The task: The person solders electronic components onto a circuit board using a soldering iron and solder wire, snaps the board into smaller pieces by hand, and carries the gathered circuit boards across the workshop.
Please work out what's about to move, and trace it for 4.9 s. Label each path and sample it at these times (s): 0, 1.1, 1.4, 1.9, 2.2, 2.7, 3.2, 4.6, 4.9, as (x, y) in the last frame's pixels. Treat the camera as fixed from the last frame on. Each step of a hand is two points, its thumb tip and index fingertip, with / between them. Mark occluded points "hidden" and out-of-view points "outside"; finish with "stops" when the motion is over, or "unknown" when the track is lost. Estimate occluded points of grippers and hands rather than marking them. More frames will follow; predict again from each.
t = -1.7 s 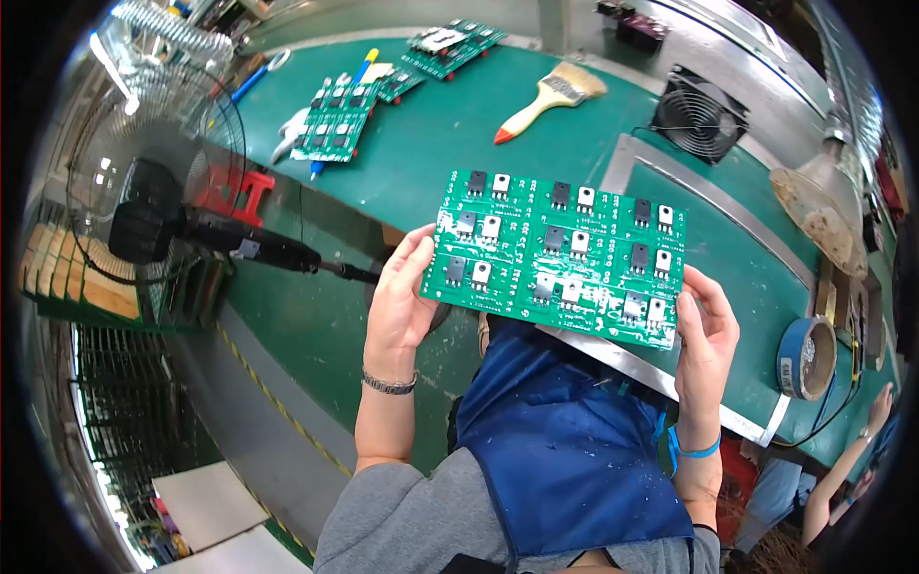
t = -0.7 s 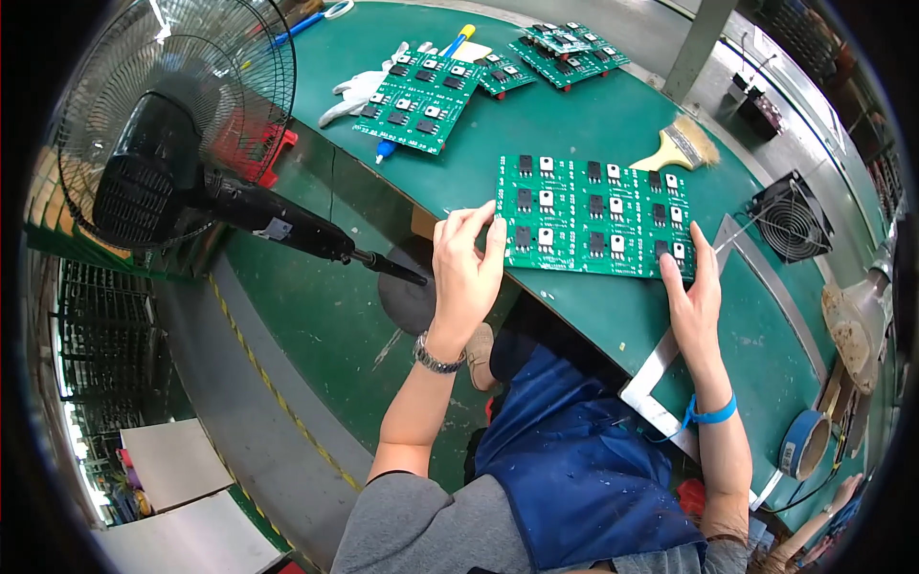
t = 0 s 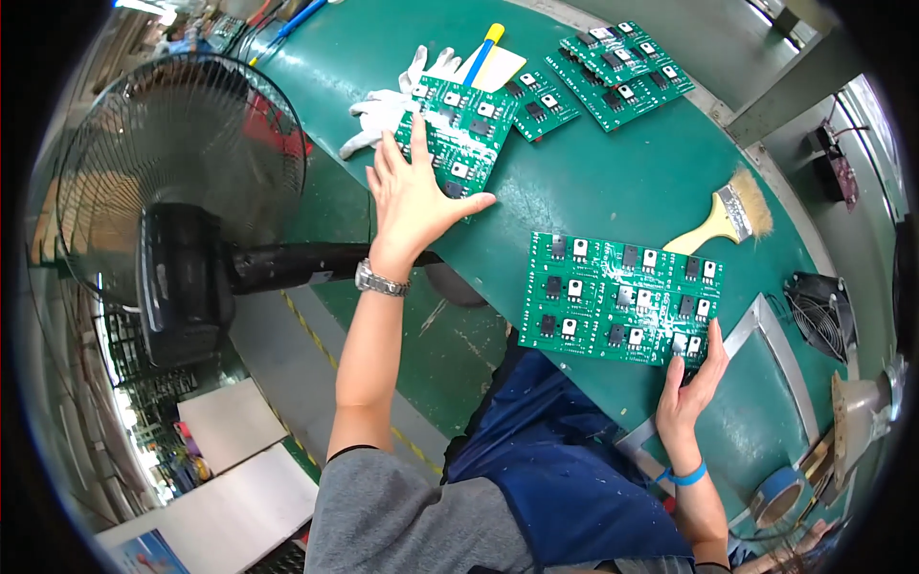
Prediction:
green six-section circuit board: (455, 136) (509, 486) outside outside outside outside outside hidden hidden
left hand: (487, 199)/(410, 113) (417, 521)/(482, 412) (204, 520)/(237, 264) (262, 450)/(353, 343) (255, 460)/(357, 335) (236, 430)/(359, 337) (252, 387)/(376, 327) (264, 353)/(358, 338) (271, 364)/(382, 310)
right hand: (682, 356)/(716, 323) (640, 486)/(637, 377) (727, 548)/(721, 426) (771, 568)/(783, 430) (789, 554)/(792, 420) (794, 533)/(790, 413) (797, 520)/(780, 410) unknown

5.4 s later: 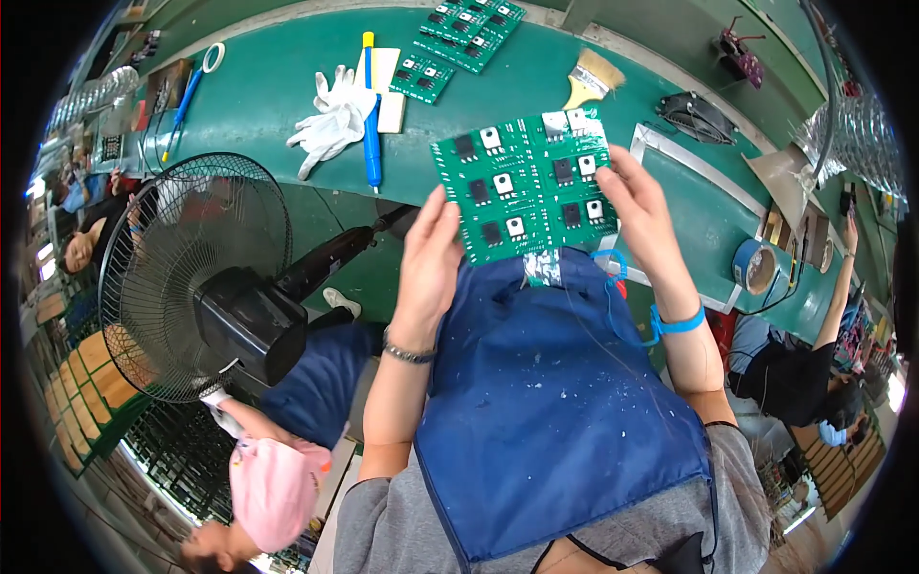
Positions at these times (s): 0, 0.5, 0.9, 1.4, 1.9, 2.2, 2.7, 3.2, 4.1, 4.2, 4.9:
green six-section circuit board: (526, 185) (537, 167) (539, 155) (539, 155) hidden hidden hidden hidden hidden hidden hidden
small green two-section circuit board: (458, 22) (458, 22) (458, 22) (459, 25) (517, 168) (504, 184) (515, 246) (493, 269) (501, 264) stops
left hand: (452, 205)/(464, 179) (504, 194)/(488, 177) (476, 89)/(431, 62) (493, 58)/(439, 10) (519, 225)/(459, 106) (444, 211)/(449, 159) (445, 275)/(456, 215) (425, 305)/(435, 237) (436, 303)/(451, 232) (438, 302)/(453, 232) (430, 299)/(448, 232)
right hand: (602, 171)/(589, 151) (577, 161)/(582, 146) (572, 132)/(581, 108) (585, 138)/(587, 114) (568, 143)/(542, 129) (568, 159)/(533, 139) (581, 221)/(539, 192) (579, 242)/(541, 201) (581, 238)/(525, 212) (582, 236)/(527, 211) (571, 232)/(518, 204)

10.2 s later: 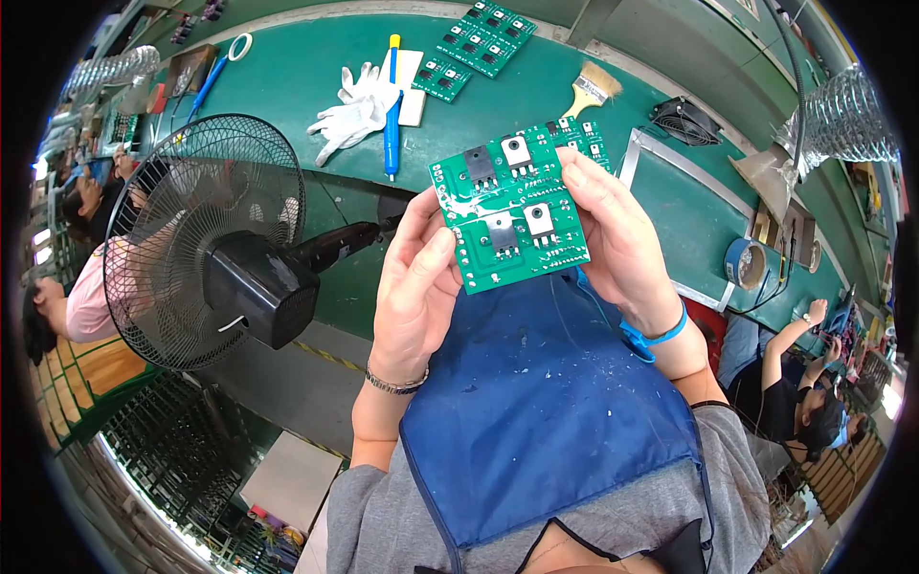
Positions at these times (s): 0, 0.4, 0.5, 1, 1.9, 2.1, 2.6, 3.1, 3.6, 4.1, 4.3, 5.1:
small green two-section circuit board: (510, 210) (511, 205) (512, 205) (513, 200) (534, 199) (543, 206) (533, 204) (525, 204) (519, 199) (511, 193) (512, 192) (524, 196)
right hand: (571, 163)/(529, 156) (570, 164)/(528, 158) (571, 163)/(528, 157) (573, 161)/(533, 156) (581, 155)/(544, 144) (578, 160)/(542, 150) (579, 162)/(547, 149) (588, 161)/(542, 145) (585, 165)/(551, 145) (569, 154)/(539, 147) (570, 154)/(541, 150) (580, 157)/(547, 150)

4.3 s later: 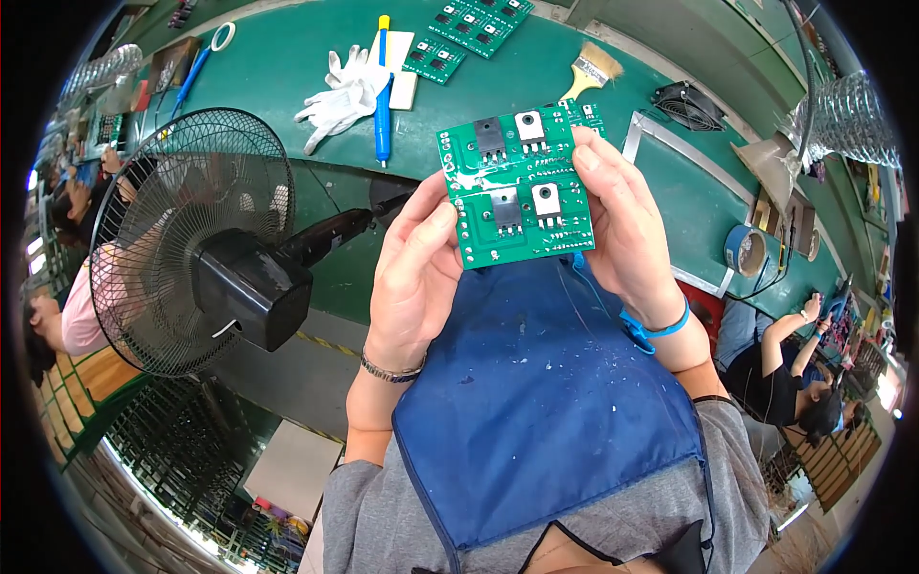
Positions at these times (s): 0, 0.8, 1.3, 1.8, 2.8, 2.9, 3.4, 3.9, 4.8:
small green two-section circuit board: (515, 188) (528, 193) (536, 193) (550, 154) (556, 136) (556, 136) (556, 136) hidden hidden
green six-section circuit board: (481, 20) (481, 20) (481, 20) (481, 20) (470, 14) (493, 7) outside (560, 78) (589, 265)
left hand: (441, 203)/(464, 162) (453, 208)/(476, 166) (464, 205)/(484, 165) (519, 162)/(524, 151) (466, 46)/(446, 54) (473, 36)/(458, 43) (449, 56)/(443, 52) (456, 223)/(464, 164) (426, 251)/(460, 200)
right hand: (578, 146)/(546, 141) (589, 149)/(552, 141) (594, 151)/(558, 143) (571, 138)/(562, 136) (593, 149)/(595, 136) (596, 153)/(597, 139) (600, 125)/(595, 112) (662, 135)/(616, 113) (683, 181)/(643, 153)

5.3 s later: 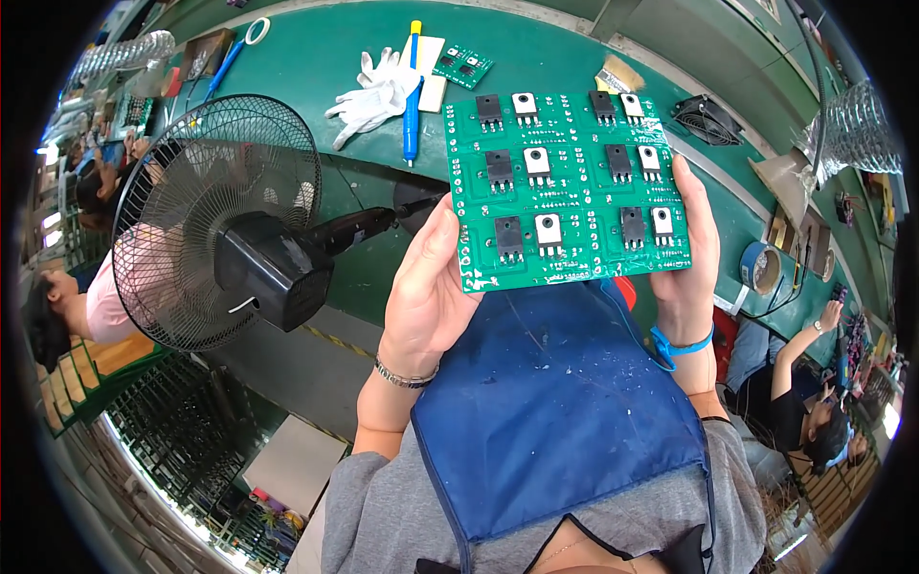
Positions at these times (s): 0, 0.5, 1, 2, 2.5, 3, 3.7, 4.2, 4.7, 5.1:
green six-section circuit board: (570, 191) (577, 169) (588, 155) (611, 157) (617, 155) (614, 154) (558, 128) (547, 135) (553, 112) (553, 112)
small green two-section circuit board: (462, 66) (462, 66) (462, 66) (462, 66) (462, 66) (462, 66) (462, 66) (462, 66) (462, 66) (558, 136)
left hand: (441, 214)/(482, 178) (438, 200)/(486, 166) (440, 189)/(491, 167) (429, 190)/(479, 169) (427, 194)/(477, 170) (427, 197)/(474, 173) (480, 169)/(502, 159) (499, 156)/(494, 160) (476, 91)/(435, 49) (550, 192)/(523, 69)
right hand: (688, 168)/(652, 149) (707, 171)/(668, 131) (707, 160)/(662, 121) (690, 147)/(640, 118) (695, 143)/(656, 126) (694, 147)/(647, 122) (617, 135)/(602, 132) (598, 144)/(599, 135) (603, 135)/(608, 124) (602, 115)/(577, 107)

